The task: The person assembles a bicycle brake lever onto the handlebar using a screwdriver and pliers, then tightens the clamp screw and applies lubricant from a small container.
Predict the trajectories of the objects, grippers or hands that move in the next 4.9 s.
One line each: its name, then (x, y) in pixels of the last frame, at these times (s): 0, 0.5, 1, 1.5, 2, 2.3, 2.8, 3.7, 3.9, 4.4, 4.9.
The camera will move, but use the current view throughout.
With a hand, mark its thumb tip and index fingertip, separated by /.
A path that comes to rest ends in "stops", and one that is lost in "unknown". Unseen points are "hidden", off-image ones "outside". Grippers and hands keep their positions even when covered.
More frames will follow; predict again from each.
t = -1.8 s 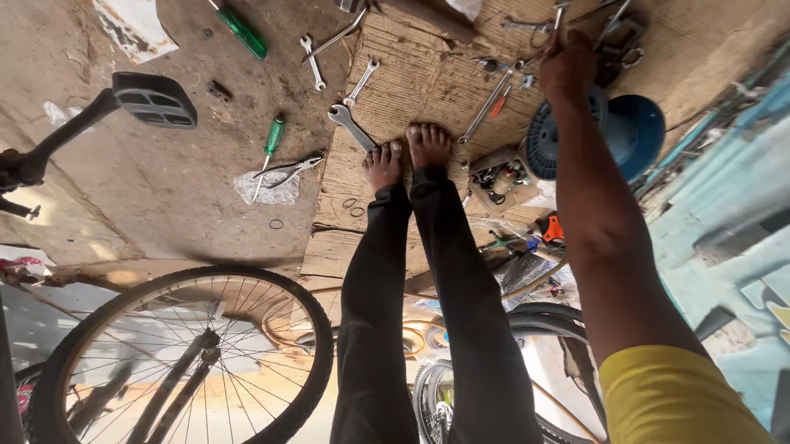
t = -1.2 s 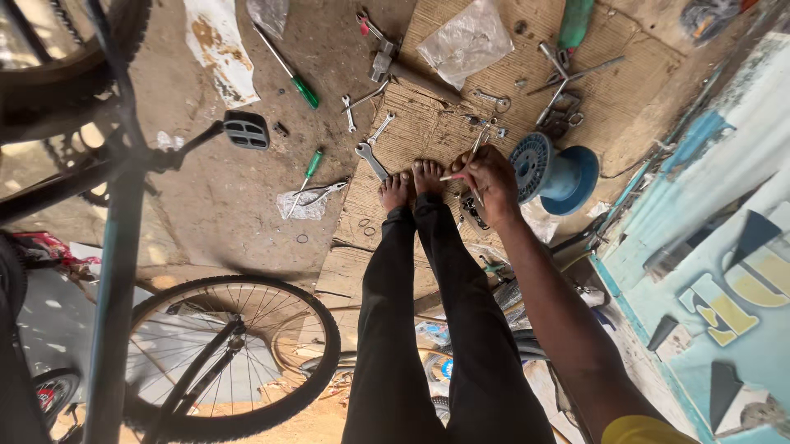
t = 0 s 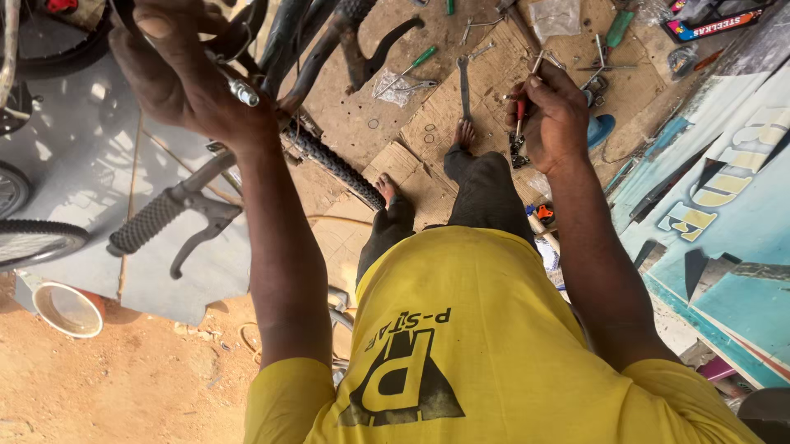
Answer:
red three-way hex wrench: (522, 101) (303, 147) (212, 157) (182, 157) (196, 160) (203, 143) (193, 154) (212, 150) (198, 155) (205, 155) (192, 170)
old bicycle with rusty handlebar: (278, 80) (185, 141) (152, 138) (112, 114) (112, 105) (112, 104) (111, 106) (106, 103) (107, 105) (89, 105) (84, 114)
black brake caliper with silver bolt: (210, 68) (140, 140) (115, 140) (79, 111) (75, 103) (78, 100) (77, 102) (74, 99) (77, 102) (104, 113) (102, 121)
left hand: (163, 45)/(179, 23) (159, 150)/(136, 163) (153, 163)/(121, 154) (117, 143)/(82, 128) (127, 135)/(89, 117) (129, 137)/(90, 115) (128, 139)/(88, 117) (128, 139)/(90, 123) (127, 141)/(90, 124) (136, 164)/(104, 129) (131, 175)/(105, 151)
right hand: (531, 78)/(527, 63) (298, 140)/(302, 133) (214, 150)/(213, 142) (194, 156)/(190, 145) (187, 154)/(208, 155) (196, 137)/(215, 142) (183, 152)/(193, 151) (217, 138)/(220, 142) (184, 145)/(193, 143) (180, 142)/(183, 147) (171, 157)/(171, 161)

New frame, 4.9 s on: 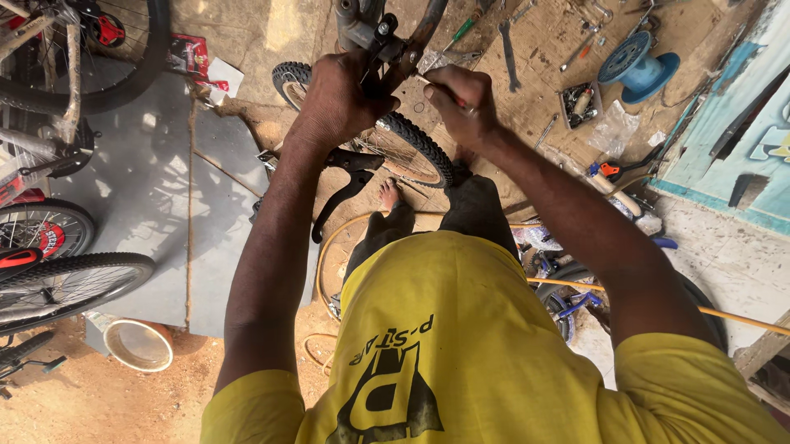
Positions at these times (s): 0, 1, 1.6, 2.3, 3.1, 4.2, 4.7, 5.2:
red three-way hex wrench: (449, 96) (461, 89) (452, 90) (485, 74) (488, 97) (466, 97) (461, 87) (461, 99)
old bicycle with rusty handlebar: (368, 35) (370, 31) (375, 32) (384, 31) (384, 29) (385, 40) (375, 30) (383, 47)
black brake caliper with silver bolt: (381, 42) (385, 42) (397, 43) (407, 43) (406, 39) (412, 50) (406, 46) (410, 59)
left hand: (392, 103)/(374, 77) (396, 101)/(376, 77) (400, 104)/(393, 72) (402, 97)/(393, 75) (408, 97)/(392, 74) (395, 105)/(399, 78) (397, 115)/(401, 75) (401, 111)/(404, 80)
right hand: (430, 84)/(428, 89) (436, 81)/(432, 78) (441, 74)/(442, 74) (459, 83)/(459, 50) (466, 112)/(470, 82) (452, 83)/(443, 78) (437, 83)/(432, 76) (440, 84)/(438, 77)

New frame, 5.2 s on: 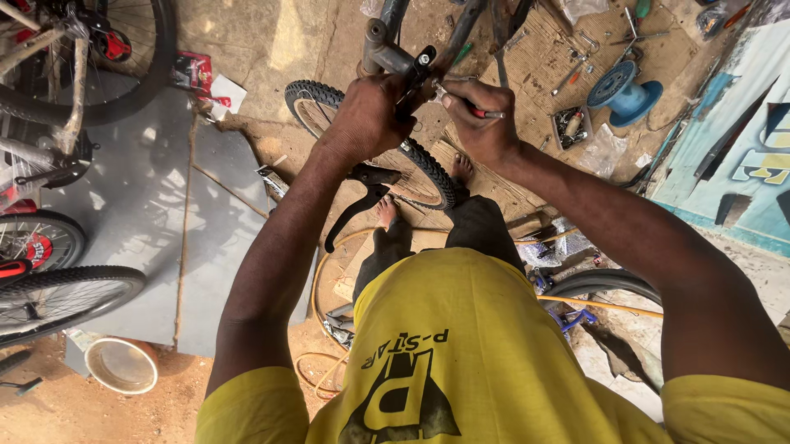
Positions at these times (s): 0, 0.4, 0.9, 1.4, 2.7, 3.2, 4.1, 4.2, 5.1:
red three-way hex wrench: (467, 107) (467, 101) (447, 122) (452, 185) (431, 238) (434, 214) (471, 210) (472, 222) (467, 254)
old bicycle with rusty handlebar: (393, 58) (398, 72) (328, 170) (364, 197) (391, 213) (420, 151) (494, 241) stops
black brake caliper with silver bolt: (418, 69) (381, 66) (293, 181) (301, 197) (347, 217) (378, 164) (409, 259) stops
left hand: (409, 119)/(412, 89) (400, 79)/(382, 82) (342, 151)/(332, 141) (342, 159)/(332, 161) (357, 154)/(345, 164) (367, 137)/(345, 117) (554, 265)/(532, 256) (539, 284)/(515, 275) (522, 349)/(506, 336)
right hand: (447, 93)/(444, 86) (450, 105)/(448, 90) (433, 134)/(417, 102) (428, 185)/(422, 172) (407, 223)/(407, 208) (415, 205)/(440, 181) (459, 222)/(457, 208) (483, 257)/(471, 247) (469, 249)/(447, 249)

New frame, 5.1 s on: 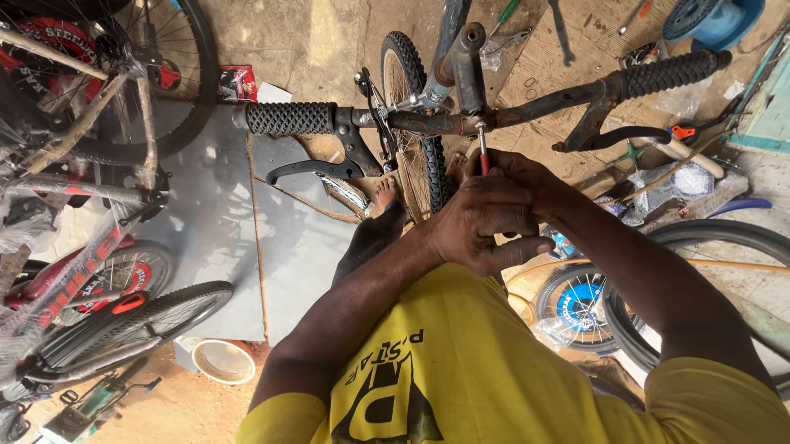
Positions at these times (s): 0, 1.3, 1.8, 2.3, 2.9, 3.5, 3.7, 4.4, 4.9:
red three-way hex wrench: (485, 166) (485, 135) (480, 121) (482, 125) (455, 161) (440, 166) (451, 169) (474, 148) (484, 149)
old bicycle with rusty handlebar: (470, 84) (470, 84) (470, 84) (470, 84) (448, 78) (434, 69) (446, 74) (462, 45) (462, 45)
left hand: (547, 250)/(529, 239) (588, 184)/(580, 153) (457, 130)/(460, 126) (491, 156)/(479, 145) (436, 148)/(402, 86) (411, 117)/(403, 103) (427, 133)/(423, 99) (482, 166)/(485, 157) (497, 136)/(494, 119)
right hand: (490, 167)/(469, 174) (486, 136)/(464, 121) (477, 113)/(477, 102) (483, 110)/(480, 100) (458, 137)/(444, 129) (445, 135)/(429, 146) (453, 131)/(433, 138) (500, 130)/(492, 120) (491, 150)/(505, 164)

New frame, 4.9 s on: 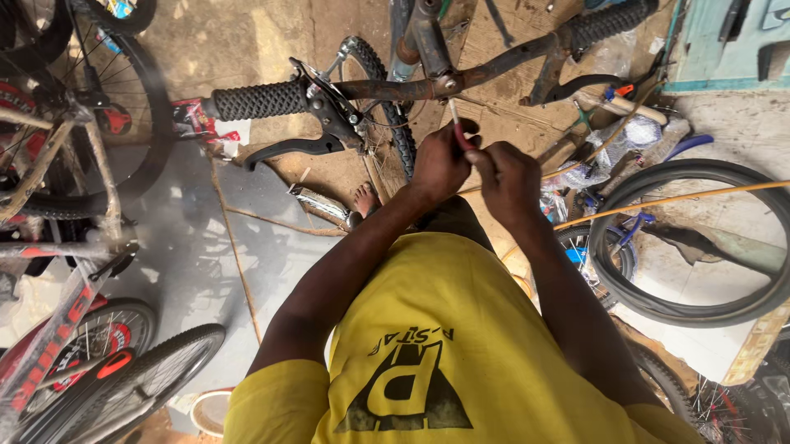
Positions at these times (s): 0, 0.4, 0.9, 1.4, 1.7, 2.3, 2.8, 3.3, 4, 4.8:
red three-way hex wrench: (463, 138) (462, 123) (444, 115) (458, 115) (459, 123) (459, 138) (479, 174) (486, 195) (467, 196) (513, 185)
old bicycle with rusty handlebar: (432, 49) (432, 49) (432, 49) (428, 19) (431, 28) (489, 96) stops
left hand: (474, 123)/(469, 106) (464, 157)/(456, 136) (420, 117)/(413, 78) (408, 73)/(406, 55) (412, 75)/(410, 60) (531, 216)/(531, 180) (552, 230)/(528, 223) (583, 241)/(544, 241) (457, 236)/(445, 238) (505, 166)/(507, 157)
right hand: (470, 138)/(486, 151) (463, 120)/(463, 99) (444, 95)/(427, 101) (455, 85)/(429, 88) (449, 83)/(425, 90) (459, 121)/(434, 123) (484, 165)/(460, 159) (489, 215)/(475, 221) (476, 183)/(479, 182) (515, 181)/(509, 172)

